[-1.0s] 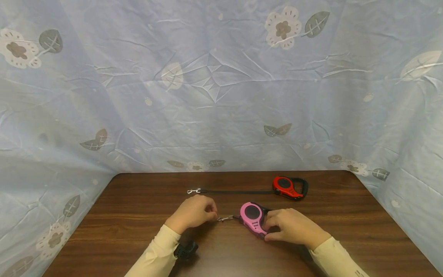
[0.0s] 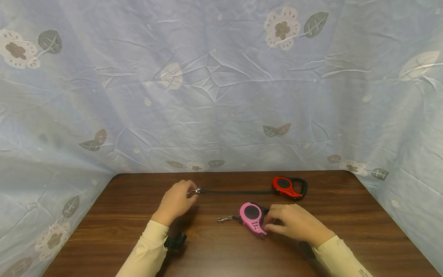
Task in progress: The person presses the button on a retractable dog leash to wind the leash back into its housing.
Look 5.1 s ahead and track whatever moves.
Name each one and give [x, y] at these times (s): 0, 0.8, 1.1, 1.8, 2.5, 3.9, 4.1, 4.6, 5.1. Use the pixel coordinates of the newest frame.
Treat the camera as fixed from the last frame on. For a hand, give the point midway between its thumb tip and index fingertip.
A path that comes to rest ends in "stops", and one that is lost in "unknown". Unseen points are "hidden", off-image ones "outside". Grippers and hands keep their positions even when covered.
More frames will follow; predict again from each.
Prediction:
left hand: [197, 193] [194, 195] [195, 198] [195, 200] [196, 201] [196, 205] [196, 206] [195, 209] [195, 203]
right hand: [264, 227] [273, 212] [281, 199] [288, 188] [292, 186] [289, 204] stops

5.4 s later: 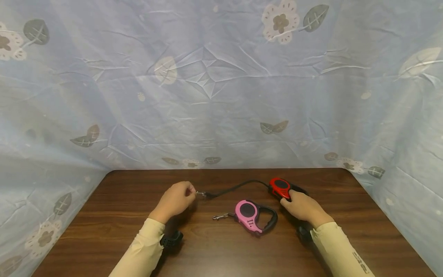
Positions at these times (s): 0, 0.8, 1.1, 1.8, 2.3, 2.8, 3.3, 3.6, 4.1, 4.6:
red retractable dog leash: [283, 188] [279, 184] [279, 183] [288, 168] [297, 159] stops
left hand: [194, 194] [193, 172] [183, 164] [175, 162] stops
right hand: [284, 201] [281, 196] [279, 196] [285, 185] [291, 174] [291, 177] stops

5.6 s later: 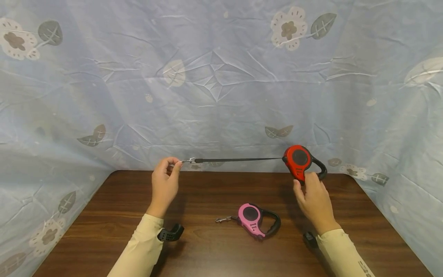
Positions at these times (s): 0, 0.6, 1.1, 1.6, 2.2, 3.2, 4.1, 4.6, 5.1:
red retractable dog leash: [301, 162] [296, 164] [294, 165] [293, 165] [291, 167] [288, 168] [285, 169] [282, 170] [281, 171]
left hand: [180, 163] [185, 165] [187, 166] [189, 166] [190, 167] [193, 167] [195, 168] stops
right hand: [297, 180] [296, 182] [294, 182] [292, 182] [291, 182] [288, 183] [285, 184] [283, 186] [282, 187]

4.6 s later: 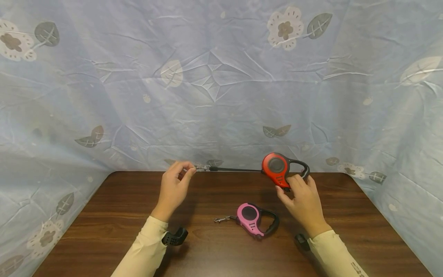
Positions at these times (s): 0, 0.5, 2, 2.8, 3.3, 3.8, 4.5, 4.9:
red retractable dog leash: [280, 169] [279, 170] [274, 172] [271, 174] [269, 175] [267, 176] [262, 179] [261, 180]
left hand: [195, 169] [195, 170] [201, 174] [206, 177] [208, 178] [210, 180] [213, 184] [215, 186]
right hand: [282, 185] [280, 186] [275, 188] [272, 190] [271, 190] [269, 192] [265, 195] [264, 196]

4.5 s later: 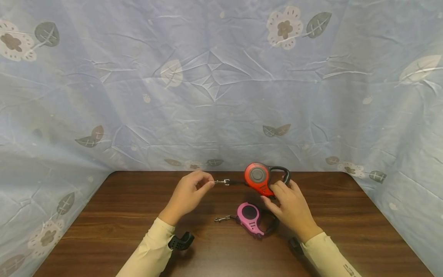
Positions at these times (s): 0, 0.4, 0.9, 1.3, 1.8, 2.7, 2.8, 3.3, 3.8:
red retractable dog leash: [262, 178] [261, 179] [259, 181] [260, 181] [258, 185] [252, 182] [252, 181] [248, 181] [249, 185]
left hand: [213, 184] [215, 185] [218, 188] [218, 189] [218, 193] [215, 189] [216, 189] [218, 191] [218, 192]
right hand: [265, 194] [264, 195] [263, 196] [263, 197] [263, 201] [257, 199] [257, 198] [255, 193] [255, 198]

